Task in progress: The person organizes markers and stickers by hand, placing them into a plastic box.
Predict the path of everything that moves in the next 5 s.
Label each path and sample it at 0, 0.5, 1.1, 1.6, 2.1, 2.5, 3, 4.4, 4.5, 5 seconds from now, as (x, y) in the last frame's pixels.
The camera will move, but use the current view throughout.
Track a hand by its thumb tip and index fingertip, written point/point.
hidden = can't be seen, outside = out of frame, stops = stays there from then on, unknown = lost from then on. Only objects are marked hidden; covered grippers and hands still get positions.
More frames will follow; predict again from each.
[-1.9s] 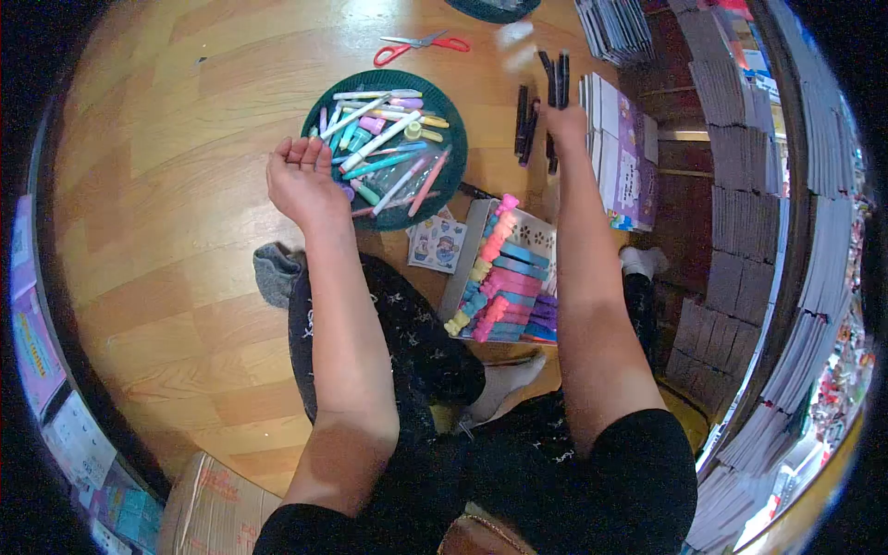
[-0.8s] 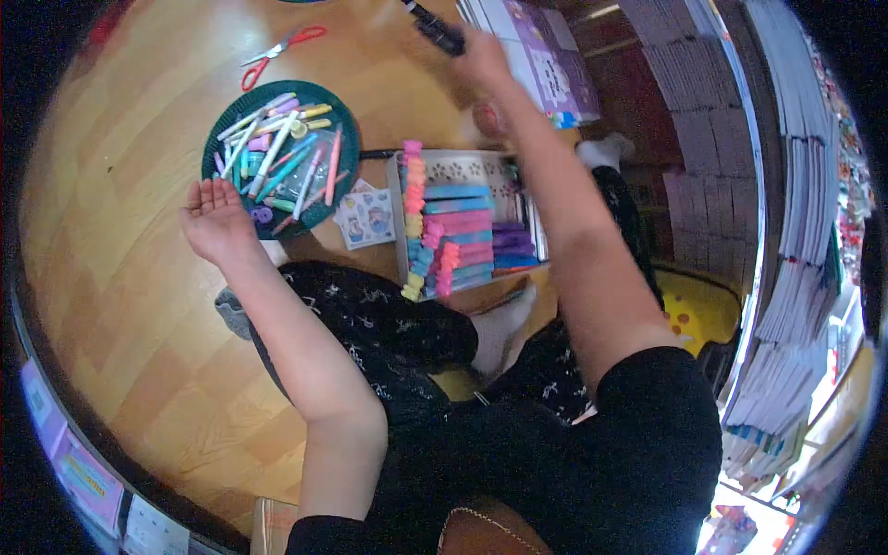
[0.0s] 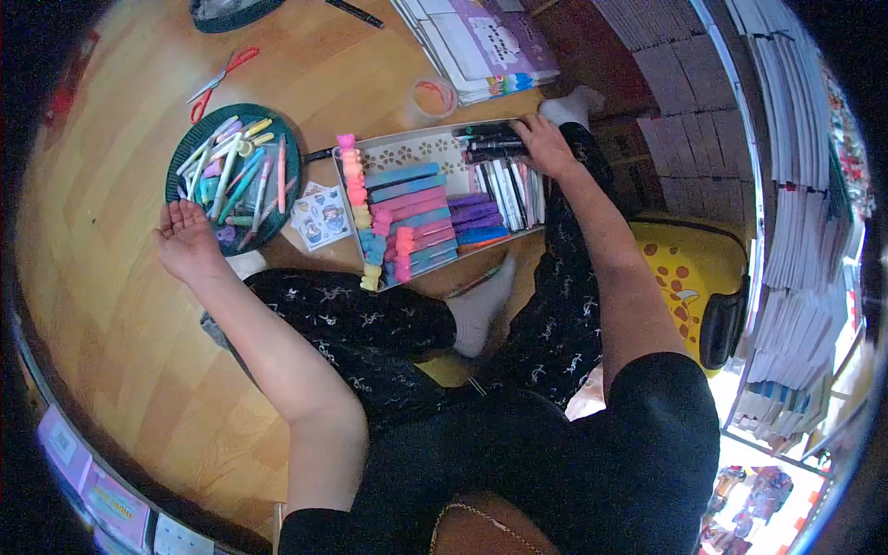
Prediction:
stack of sticker sheets: (320, 218) (320, 218) (320, 218) (320, 218) (320, 218) (320, 218) (332, 225) (501, 238) (496, 238) (494, 248)
left hand: (153, 236)/(167, 207) (152, 235)/(169, 207) (461, 146)/(463, 148) (484, 121)/(465, 122) (463, 123)/(472, 126) (380, 167)/(374, 158) (319, 214)/(306, 190) (474, 248)/(478, 232) (466, 247)/(466, 229) (477, 252)/(474, 229)
right hand: (523, 156)/(515, 125) (527, 155)/(528, 118) (532, 155)/(539, 123) (524, 152)/(533, 117) (529, 138)/(545, 117) (556, 133)/(567, 120) (597, 163)/(603, 154) (531, 234)/(525, 232) (528, 235)/(522, 233) (526, 230)/(512, 234)

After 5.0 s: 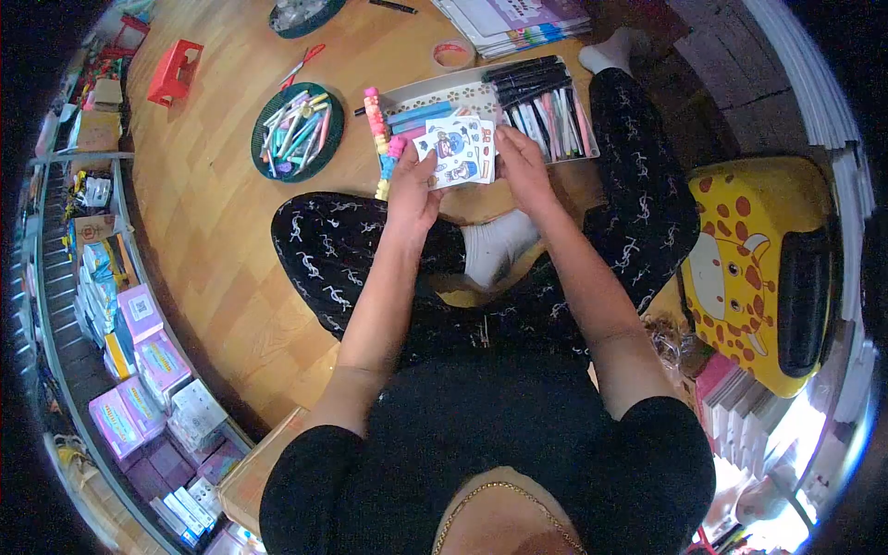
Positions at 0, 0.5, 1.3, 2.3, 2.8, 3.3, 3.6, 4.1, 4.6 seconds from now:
stack of sticker sheets: (459, 151) (468, 160) (462, 147) (456, 163) (484, 152) (495, 158) (492, 156) stops
left hand: (434, 151)/(438, 135) (450, 157)/(451, 138) (443, 153)/(451, 137) (444, 158)/(440, 138) (466, 156)/(475, 139) (474, 161)/(493, 148) (475, 165)/(494, 158) (470, 158)/(488, 148) (477, 164)/(492, 157)
right hand: (494, 133)/(484, 140) (494, 138)/(489, 147) (495, 145)/(499, 140) (484, 146)/(475, 144) (497, 163)/(500, 109) (492, 171)/(503, 101) (480, 177)/(494, 106) (470, 186)/(491, 108) (474, 184)/(488, 110)

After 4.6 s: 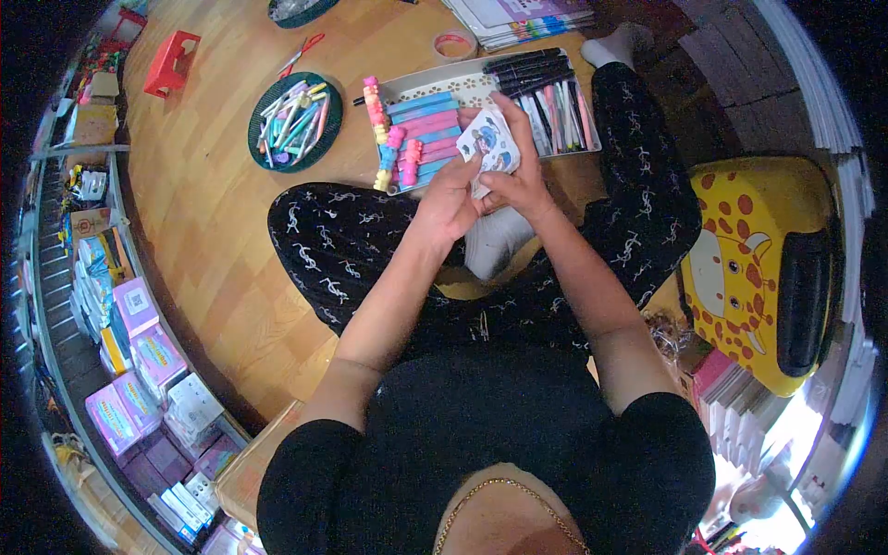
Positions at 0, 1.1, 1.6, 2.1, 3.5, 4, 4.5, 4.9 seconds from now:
stack of sticker sheets: (488, 146) (446, 183) (450, 173) (449, 178) (437, 165) (420, 73) (395, 93) (402, 92)
left hand: (479, 155)/(494, 148) (401, 129)/(449, 132) (395, 135)/(445, 139) (393, 132)/(452, 133) (415, 151)/(423, 148) (376, 141)/(390, 140) stops
right hand: (477, 174)/(491, 100) (459, 166)/(449, 163) (467, 153)/(456, 149) (463, 161)/(452, 158) (457, 156)/(456, 148) (432, 59)/(425, 49) (407, 87)/(399, 81) (408, 84)/(404, 83)

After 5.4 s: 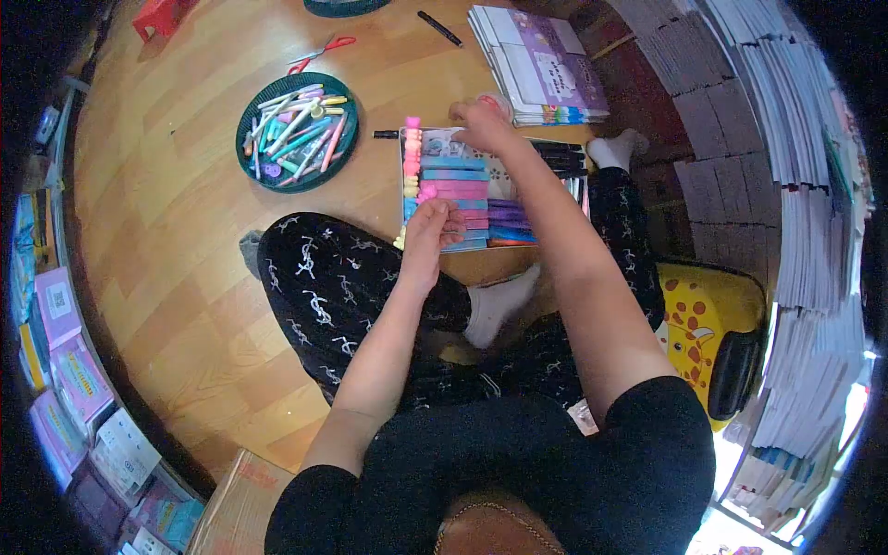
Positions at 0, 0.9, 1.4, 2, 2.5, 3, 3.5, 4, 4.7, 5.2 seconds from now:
black marker: (387, 133) (387, 133) (378, 135) (446, 25) (437, 46) (432, 89) (484, 179) (554, 161) (553, 163) hidden
black marker: (440, 28) (440, 28) (440, 28) (440, 28) (438, 50) (439, 101) (475, 185) (547, 167) (548, 171) hidden
left hand: (443, 203)/(454, 207) (273, 104)/(285, 97) (264, 109)/(276, 99) (272, 101)/(288, 91) (264, 104)/(279, 95) (343, 79)/(373, 81) (465, 143)/(481, 159) (359, 155)/(371, 161) stops
right hand: (459, 136)/(456, 117) (422, 116)/(422, 104) (386, 129)/(385, 124) (438, 17)/(448, 9) (436, 51)/(445, 46) (454, 112)/(448, 85) (501, 201)/(499, 173) (578, 173)/(570, 155) (575, 170)/(578, 146) (620, 203)/(639, 197)

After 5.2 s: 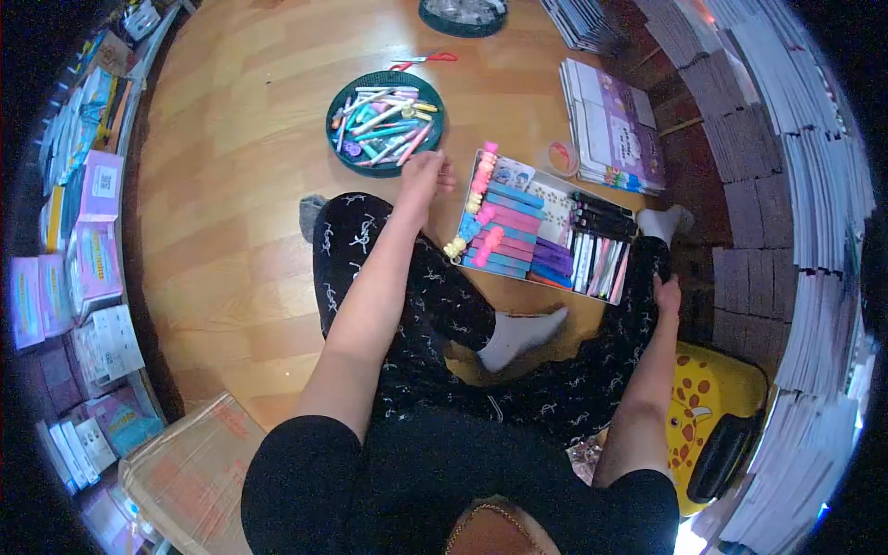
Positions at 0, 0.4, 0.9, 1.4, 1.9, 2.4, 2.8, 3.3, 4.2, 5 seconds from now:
round green basket: (384, 123) (385, 123) (393, 149) (393, 150) (393, 150) (393, 150) (393, 150) (393, 150) (398, 137) (398, 149)
bunch of white markers: (388, 111) (388, 111) (388, 111) (388, 111) (367, 129) (377, 110) (375, 126) (390, 108) (356, 140) (543, 178)
left hand: (439, 154)/(448, 162) (435, 162)/(416, 154) (390, 128)/(400, 139) (285, 123)/(292, 118) (279, 127)/(289, 119) (284, 123)/(297, 115) (284, 123)/(297, 114) (292, 111)/(309, 103) (336, 77)/(356, 72) (369, 90)/(377, 93)
right hand: (655, 274)/(674, 273) (654, 274)/(672, 278) (653, 278)/(674, 276) (521, 150)/(528, 140) (389, 146)/(387, 140) (397, 120)/(399, 110) (396, 134)/(398, 123) (395, 119)/(395, 116) (349, 158)/(347, 152) (516, 186)/(516, 183)

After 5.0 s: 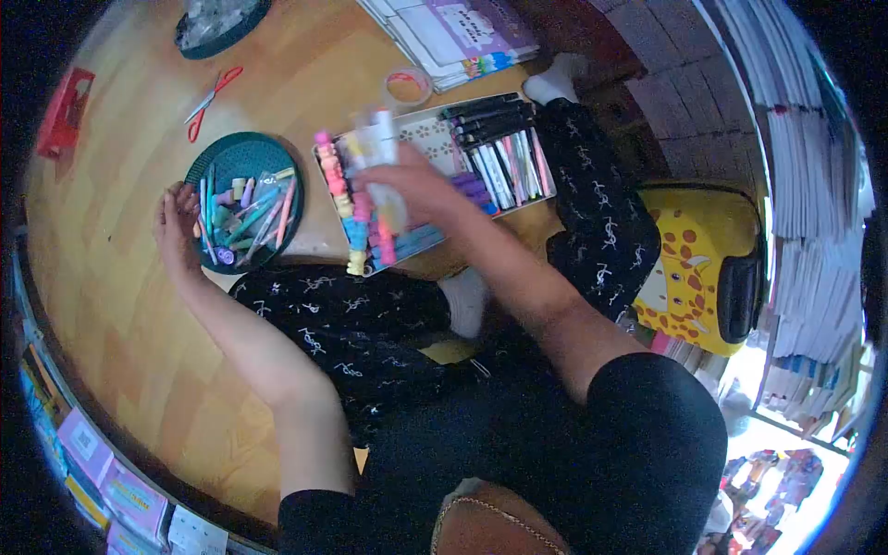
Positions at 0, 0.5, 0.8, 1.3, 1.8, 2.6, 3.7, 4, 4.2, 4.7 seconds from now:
bunch of white markers: (380, 155) (542, 138) (522, 153) (523, 152) stops
bunch of pastel pens: (253, 218) (253, 218) (253, 218) (253, 218) (253, 218) (244, 217) (263, 201) (268, 196) (263, 196) (210, 226)
left hand: (169, 193)/(181, 183) (228, 195)/(236, 200) (254, 217)/(257, 220) (315, 216)/(316, 213) (190, 264)/(195, 258) (201, 212)/(194, 212) (278, 206)/(255, 179) (282, 197)/(257, 170) (282, 205)/(264, 189) (200, 207)/(199, 200)
right hand: (362, 176)/(361, 168) (533, 153)/(542, 143) (523, 165)/(537, 152) (510, 169)/(546, 152) (517, 161)/(543, 148) stops

